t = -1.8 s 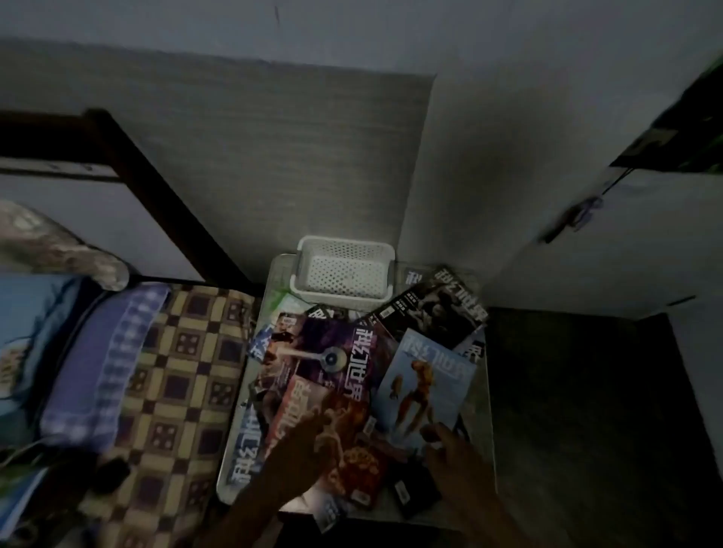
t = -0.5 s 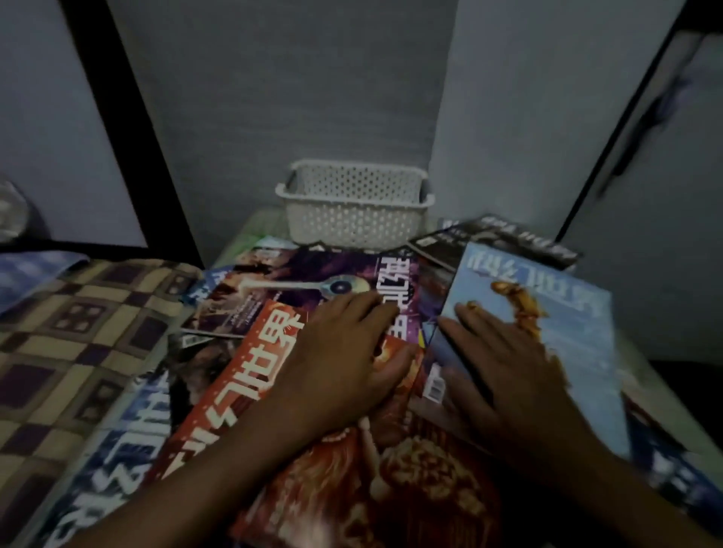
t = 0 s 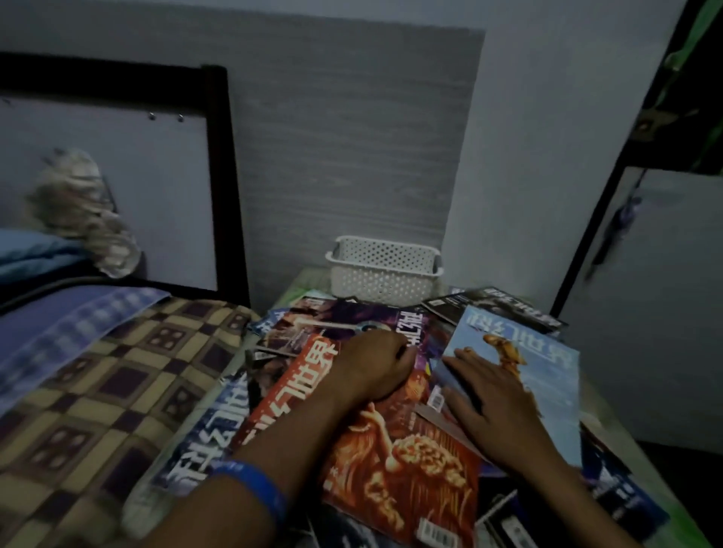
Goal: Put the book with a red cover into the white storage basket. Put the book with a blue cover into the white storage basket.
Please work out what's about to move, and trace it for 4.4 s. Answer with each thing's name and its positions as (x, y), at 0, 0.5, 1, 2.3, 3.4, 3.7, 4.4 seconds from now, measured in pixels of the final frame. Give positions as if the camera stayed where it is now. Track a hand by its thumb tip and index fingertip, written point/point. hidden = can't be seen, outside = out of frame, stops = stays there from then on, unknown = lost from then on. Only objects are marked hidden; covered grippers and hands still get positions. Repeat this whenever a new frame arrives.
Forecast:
red dragon-cover magazine: (367, 433) (366, 353) (381, 212) (396, 222) (416, 211) hidden hidden
light blue robot-cover magazine: (514, 384) (514, 384) (514, 384) hidden (516, 318) (447, 216) (397, 231)
left hand: (416, 343)/(398, 356) (448, 287)/(416, 302) (324, 222)/(332, 219) (353, 229)/(344, 219) (464, 282)/(463, 268) (380, 204)/(375, 192) (342, 226)/(342, 219)
right hand: (444, 387)/(442, 355) (416, 342)/(413, 327) (427, 260)/(422, 248) (431, 241)/(438, 237) (579, 304)/(597, 294) (511, 220)/(522, 202) (459, 221)/(463, 206)

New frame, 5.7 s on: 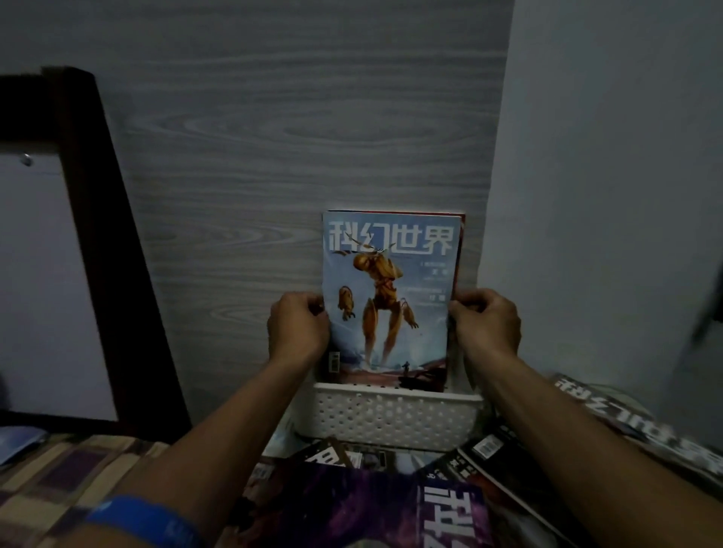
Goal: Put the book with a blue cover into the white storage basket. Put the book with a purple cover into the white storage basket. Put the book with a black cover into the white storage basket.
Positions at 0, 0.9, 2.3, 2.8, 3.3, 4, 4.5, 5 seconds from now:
light blue robot-cover magazine: (391, 301) (395, 317) (395, 317) (395, 317) hidden hidden hidden hidden
purple Wandering Earth magazine: (373, 511) outside (415, 435) (391, 229) (394, 304) (401, 303) stops
black magazine with gray figure: (548, 458) (548, 458) (548, 458) (548, 458) (548, 458) (548, 458) (585, 445) outside
left hand: (327, 308)/(333, 303) outside (282, 477)/(306, 454) (290, 252)/(312, 235) (330, 312)/(329, 310) (436, 472)/(433, 456) outside outside
right hand: (449, 297)/(453, 301) outside (583, 474)/(570, 472) (479, 228)/(475, 208) (451, 295)/(452, 291) (616, 467)/(588, 455) outside/(641, 531) unknown

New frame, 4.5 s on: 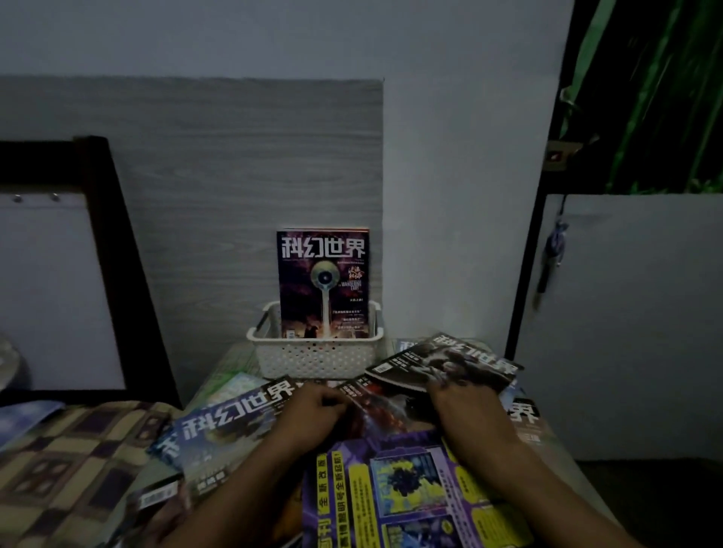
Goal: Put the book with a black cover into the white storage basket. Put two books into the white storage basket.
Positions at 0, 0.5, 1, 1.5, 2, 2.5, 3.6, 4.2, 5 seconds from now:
black magazine with gray figure: (446, 371) (414, 420) (393, 320) (341, 322) (323, 273) (328, 293) (322, 288) (316, 277) (316, 277)
brown magazine with red spaceship art: (378, 409) (378, 409) (378, 409) (378, 409) (378, 409) (378, 409) (378, 409) (378, 409) (385, 331)
left hand: (339, 412)/(356, 416) (367, 418)/(374, 415) (322, 335)/(326, 300) (274, 344)/(282, 332) (277, 278)/(276, 271) (290, 312)/(291, 301) (294, 306)/(289, 287) (261, 305)/(254, 294) (325, 325)/(326, 319)
right hand: (440, 403)/(433, 386) (455, 482)/(450, 471) (448, 329)/(442, 330) (397, 331)/(393, 328) (358, 277)/(362, 279) (355, 299)/(369, 293) (358, 284)/(364, 280) (375, 330)/(375, 301) (417, 392)/(451, 343)

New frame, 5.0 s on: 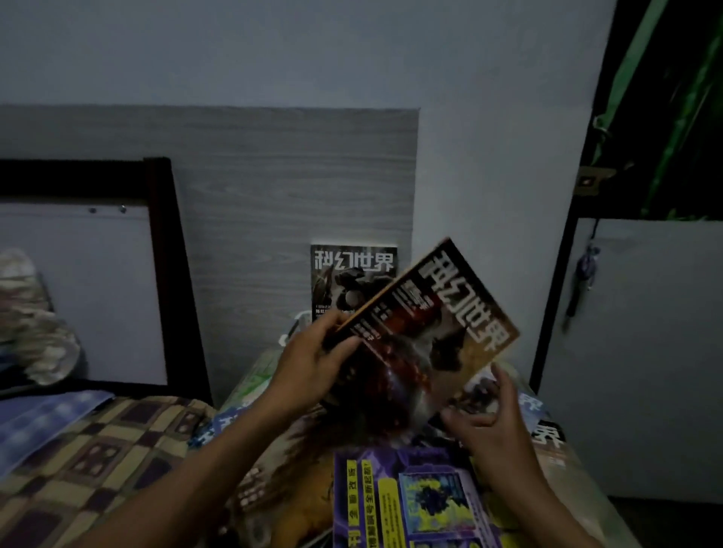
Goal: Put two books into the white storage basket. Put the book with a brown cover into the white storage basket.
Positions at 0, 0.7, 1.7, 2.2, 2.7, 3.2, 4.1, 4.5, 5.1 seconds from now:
brown magazine with red spaceship art: (412, 345) (345, 293) (354, 302) (349, 299) (349, 299) (349, 299) (349, 299) hidden hidden
magazine with ochre desert and planet cover: (288, 480) (288, 480) (288, 480) (288, 480) (286, 468) (300, 385) (334, 251) (355, 296) (356, 305)
left hand: (358, 335)/(359, 330) (280, 316)/(287, 311) (315, 312)/(321, 309) (303, 323)/(296, 299) (270, 456)/(262, 419) (254, 392)/(253, 360) (272, 280)/(276, 273) (314, 310)/(317, 306) (323, 323)/(323, 307)
right hand: (442, 405)/(476, 359) (395, 302)/(395, 293) (392, 298)/(398, 297) (399, 314)/(400, 308) (341, 449)/(372, 455) (337, 405)/(347, 371) (385, 255)/(387, 253) (388, 297)/(391, 302) (381, 308)/(389, 298)

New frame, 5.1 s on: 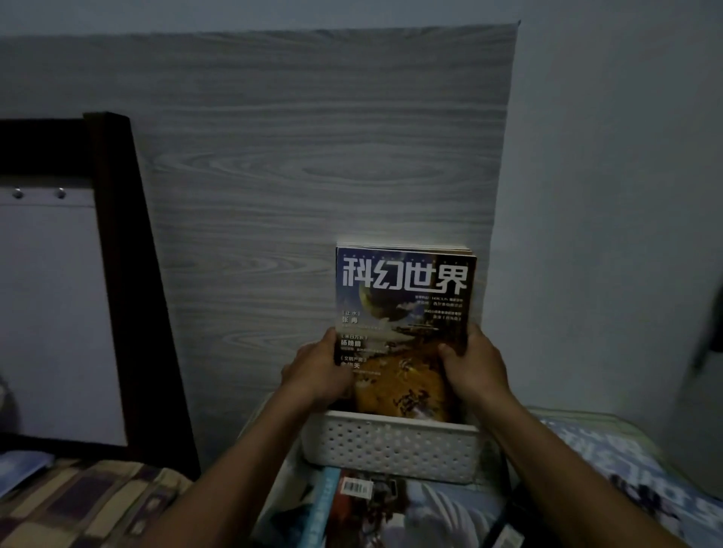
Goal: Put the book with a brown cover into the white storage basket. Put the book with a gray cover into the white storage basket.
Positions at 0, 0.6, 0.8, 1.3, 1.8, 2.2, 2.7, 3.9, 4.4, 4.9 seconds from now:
gray-blue rocket-launch magazine: (599, 486) (599, 486) (599, 486) (599, 486) (653, 545) outside (432, 540) (401, 335) stops
left hand: (354, 364)/(352, 338) (355, 376)/(339, 344) (357, 369)/(341, 345) (481, 530)/(473, 493) (568, 514)/(541, 505) (556, 484)/(574, 490) (270, 498)/(295, 474) (346, 351)/(349, 335) (355, 357)/(351, 332) (338, 341)/(318, 313)
right hand: (442, 341)/(450, 325) (447, 335)/(452, 320) (445, 336)/(455, 336) outside outside outside (546, 516)/(515, 488) (453, 338)/(456, 330) (448, 338)/(447, 329) (439, 333)/(457, 324)

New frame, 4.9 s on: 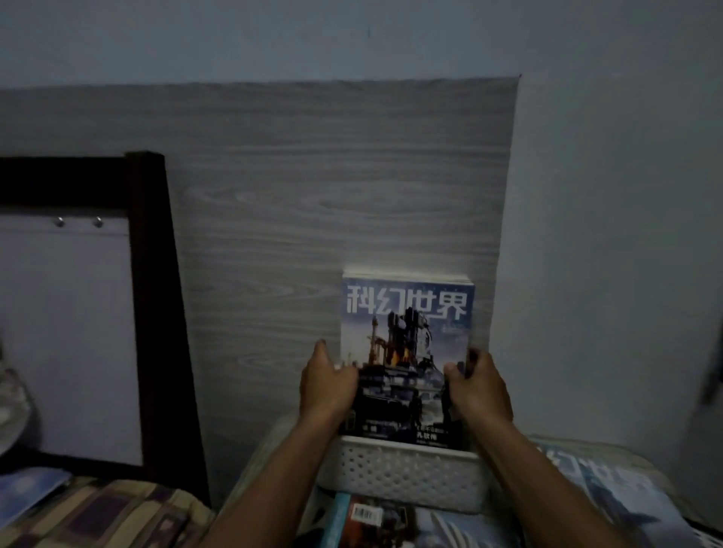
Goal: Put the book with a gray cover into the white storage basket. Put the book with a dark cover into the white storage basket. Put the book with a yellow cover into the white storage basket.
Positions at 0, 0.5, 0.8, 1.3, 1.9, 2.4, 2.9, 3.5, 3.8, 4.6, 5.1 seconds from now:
gray-blue rocket-launch magazine: (406, 364) (435, 457) (435, 457) (435, 457) (435, 457) (435, 457) hidden hidden hidden hidden hidden
dark purple magazine with spiked statue cover: hidden hidden hidden hidden outside (412, 305) (406, 364) (408, 360) (412, 368) stops
left hand: (350, 366)/(331, 339) outside/(311, 534) outside outside (310, 545)/(335, 524) (323, 324)/(324, 310) (348, 379)/(345, 360) (354, 384)/(348, 353) (404, 501)/(407, 479) outside outside
right hand: (447, 360)/(465, 351) (496, 516)/(493, 495) outside outside (513, 536)/(499, 508) (467, 309)/(480, 304) (451, 359)/(469, 355) (458, 373)/(468, 349) (529, 423)/(529, 402) unknown

